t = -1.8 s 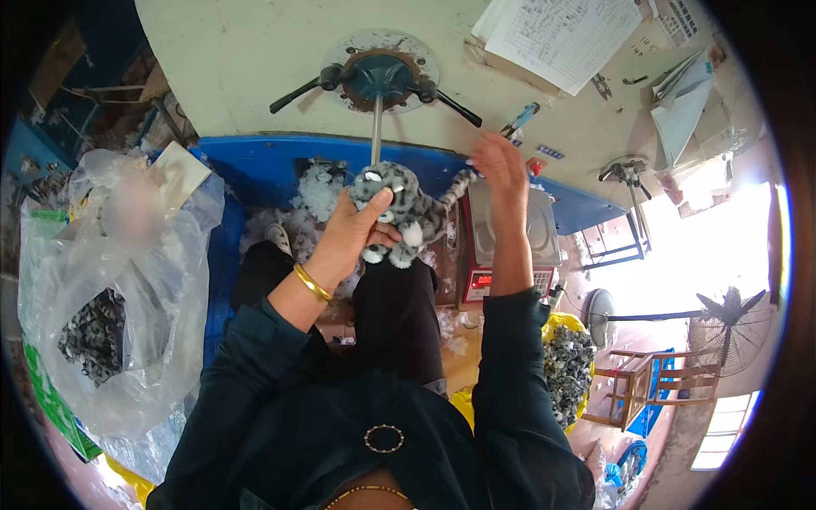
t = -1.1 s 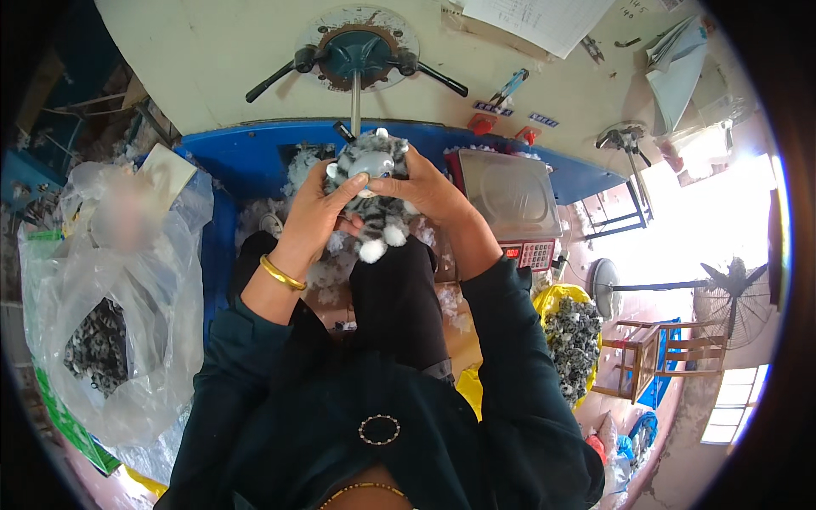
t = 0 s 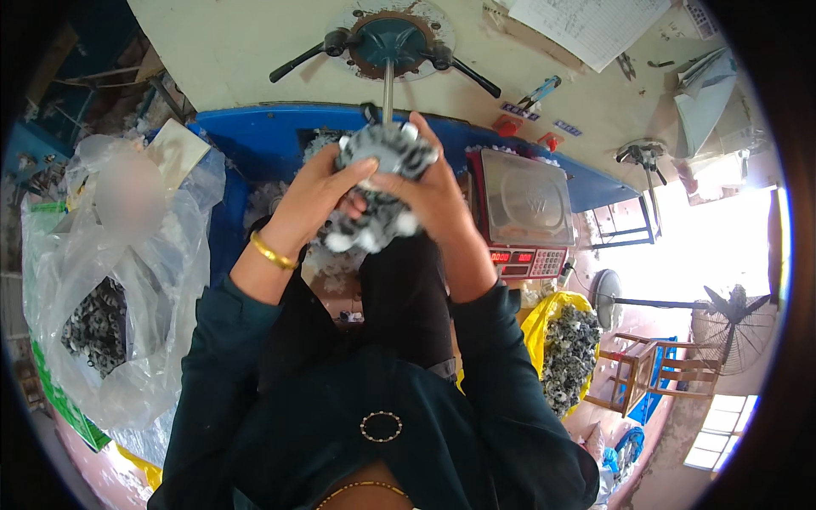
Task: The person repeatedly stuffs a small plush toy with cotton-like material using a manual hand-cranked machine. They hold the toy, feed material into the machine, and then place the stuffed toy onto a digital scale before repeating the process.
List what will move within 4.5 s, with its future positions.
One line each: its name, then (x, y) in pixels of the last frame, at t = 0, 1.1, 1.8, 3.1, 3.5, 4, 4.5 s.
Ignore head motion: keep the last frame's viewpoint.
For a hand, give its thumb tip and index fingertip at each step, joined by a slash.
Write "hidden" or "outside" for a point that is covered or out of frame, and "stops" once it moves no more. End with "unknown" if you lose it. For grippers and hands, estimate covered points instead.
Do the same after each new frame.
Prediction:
grey striped plush toy: (380, 182) (535, 206) (525, 187) hidden hidden hidden hidden
grey striped plush toy: hidden hidden hidden hidden (109, 318) (312, 256) (328, 231)
left hand: (372, 160)/(368, 160) (335, 247)/(337, 237) (352, 273)/(351, 262) (136, 267)/(126, 259) (92, 325)/(90, 314) (269, 249)/(259, 220) (302, 199)/(324, 175)
right hand: (376, 177)/(418, 121) (523, 220)/(562, 208) (511, 195)/(534, 185) (534, 262)/(539, 246) (447, 228)/(441, 208) (317, 258)/(317, 222) (341, 240)/(338, 211)

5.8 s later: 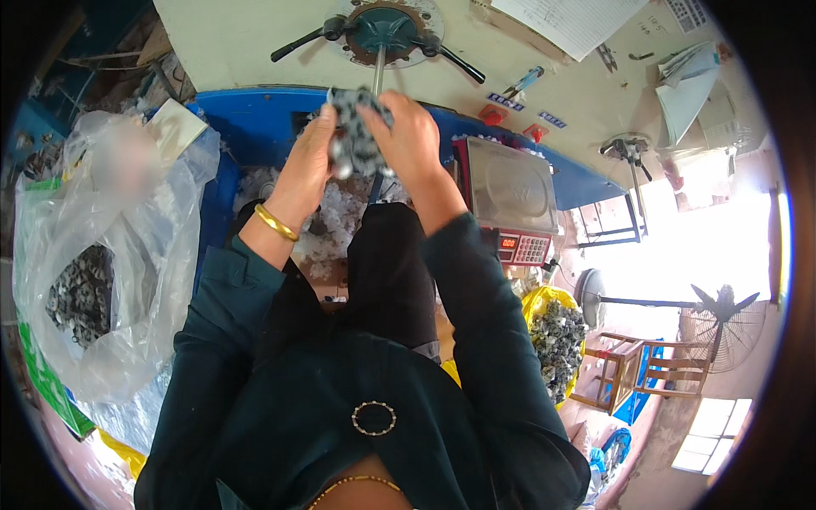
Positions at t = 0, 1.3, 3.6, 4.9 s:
grey striped plush toy: (358, 133) (364, 99) (356, 141) (387, 160)
left hand: (328, 112)/(349, 120) (372, 146)/(359, 147) (371, 152)/(367, 172) (375, 148)/(364, 127)
right hand: (361, 111)/(380, 104) (364, 77)/(379, 72) (364, 102)/(386, 109) (407, 124)/(393, 118)

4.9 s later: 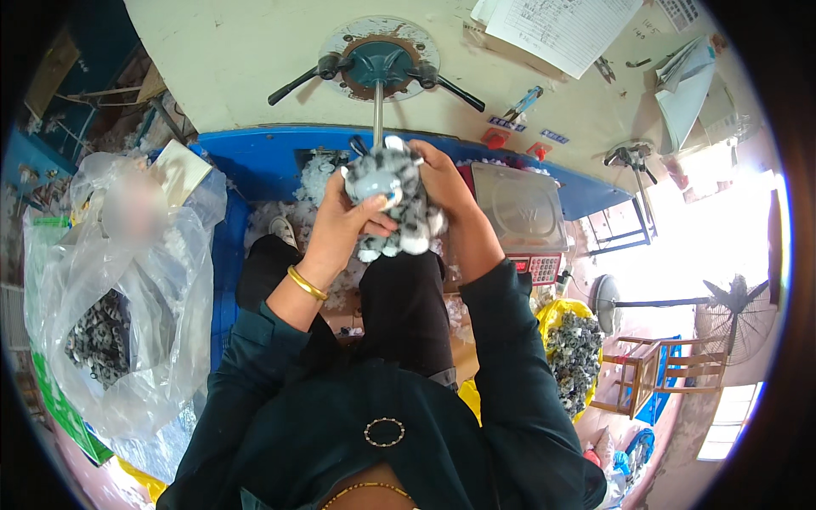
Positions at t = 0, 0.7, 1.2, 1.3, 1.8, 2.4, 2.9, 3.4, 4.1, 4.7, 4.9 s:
grey striped plush toy: (393, 198) (376, 207) (381, 202) (360, 202) (361, 192) (529, 212) (523, 209) (442, 235) hidden hidden hidden
grey striped plush toy: hidden hidden hidden hidden hidden hidden hidden hidden hidden (242, 258) (312, 242)
left hand: (380, 192)/(368, 168) (371, 203)/(354, 178) (367, 194)/(364, 174) (345, 193)/(347, 179) (354, 172)/(351, 180) (347, 262)/(352, 254) (332, 275)/(336, 271) (299, 280)/(303, 277) (139, 297)/(133, 299) (232, 266)/(230, 273) (304, 259)/(300, 245)
right hand: (410, 159)/(396, 155) (365, 201)/(388, 149) (376, 206)/(410, 140) (353, 208)/(406, 146) (361, 172)/(407, 133) (519, 216)/(554, 200) (521, 264)/(557, 259) (452, 253)/(467, 224) (569, 283)/(581, 274) (273, 291)/(255, 274) (316, 268)/(315, 244)

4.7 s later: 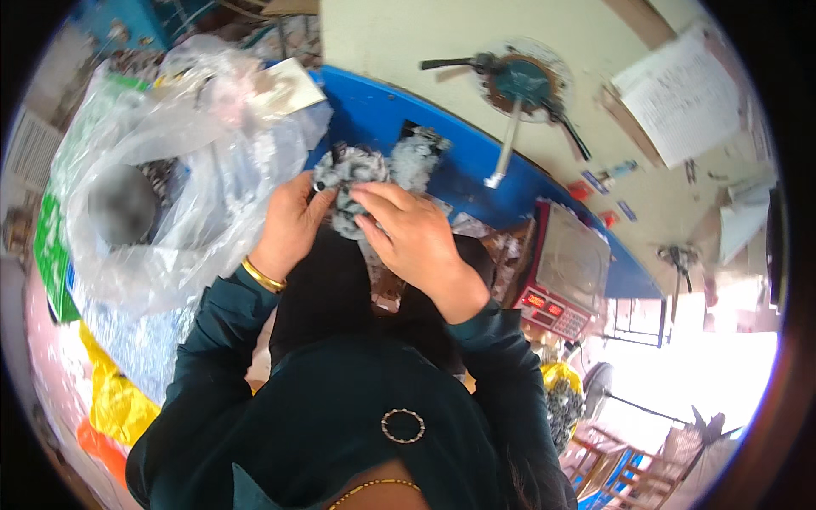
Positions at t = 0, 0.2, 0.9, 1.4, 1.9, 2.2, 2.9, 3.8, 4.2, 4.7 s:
grey striped plush toy: (349, 185) (414, 202) (445, 251) (490, 170) (493, 154) (489, 160) (482, 184) (467, 169) (480, 148) (468, 168)
left hand: (331, 189)/(323, 195) (404, 214)/(401, 201) (463, 212)/(470, 207) (486, 172)/(478, 188) (503, 182)/(484, 194) (478, 161)/(473, 177) (482, 167)/(470, 185) (489, 201)/(460, 195) (493, 134)/(482, 154) (486, 197)/(483, 206)
right hand: (368, 227)/(362, 203) (405, 227)/(415, 206) (444, 253)/(457, 242) (492, 142)/(504, 149) (498, 133)/(507, 136) (495, 126)/(507, 133) (499, 144)/(500, 156) (490, 143)/(499, 152) (497, 106)/(504, 115) (491, 138)/(501, 150)

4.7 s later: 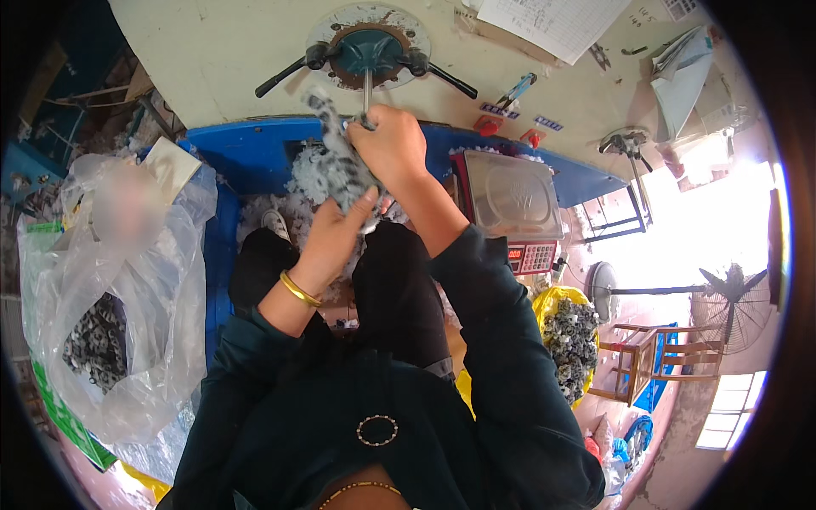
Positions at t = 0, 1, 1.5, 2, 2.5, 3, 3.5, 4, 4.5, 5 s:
grey striped plush toy: (342, 172) (392, 194) (391, 166) (382, 189) (371, 186) (366, 181) (357, 166) (386, 217) (526, 197) (529, 194)
left hand: (371, 194)/(375, 202) (371, 186)/(360, 164) (372, 142)/(361, 150) (362, 169)/(354, 161) (363, 200)/(347, 159) (358, 174)/(349, 169) (352, 148)/(344, 154) (344, 233)/(337, 205) (332, 262)/(331, 249) (337, 281)/(335, 269)
right hand: (353, 127)/(371, 134) (392, 156)/(388, 156) (392, 133)/(379, 126) (380, 180)/(377, 148) (378, 200)/(390, 120) (369, 177)/(404, 116) (364, 157)/(398, 108) (399, 231)/(437, 155) (516, 237)/(554, 231) (511, 203)/(531, 198)

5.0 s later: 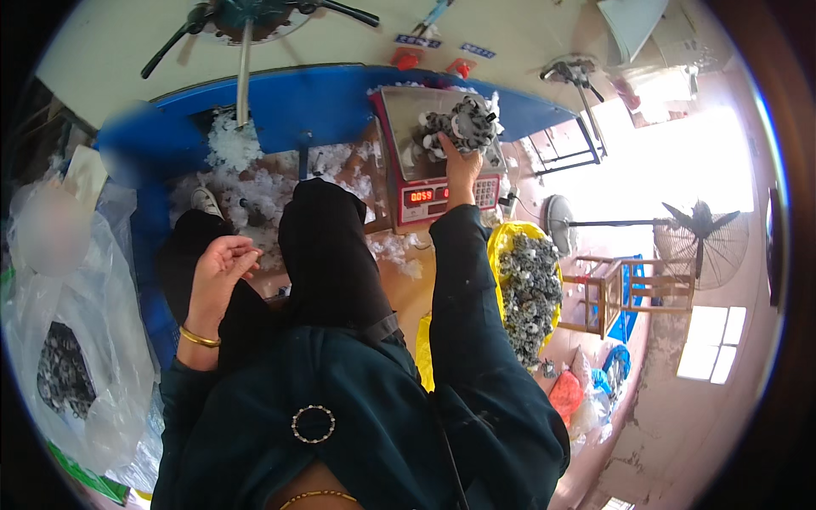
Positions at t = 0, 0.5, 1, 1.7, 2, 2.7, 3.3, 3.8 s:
grey striped plush toy: (459, 127) (266, 198) (258, 100) hidden hidden hidden hidden hidden
grey striped plush toy: hidden hidden hidden hidden hidden (130, 291) (212, 214) (225, 214)
left hand: (251, 255)/(248, 242) (251, 228)/(240, 192) (240, 106)/(252, 102) (67, 346)/(69, 357) (80, 339)/(79, 346) (119, 344)/(121, 341) (187, 215)/(205, 201) (223, 222)/(223, 210)
right hand: (440, 139)/(463, 131) (275, 224)/(260, 193) (250, 107)/(251, 99) (461, 224)/(462, 220) (473, 233)/(474, 227) (167, 291)/(130, 245) (279, 234)/(255, 238) (234, 228)/(237, 210)

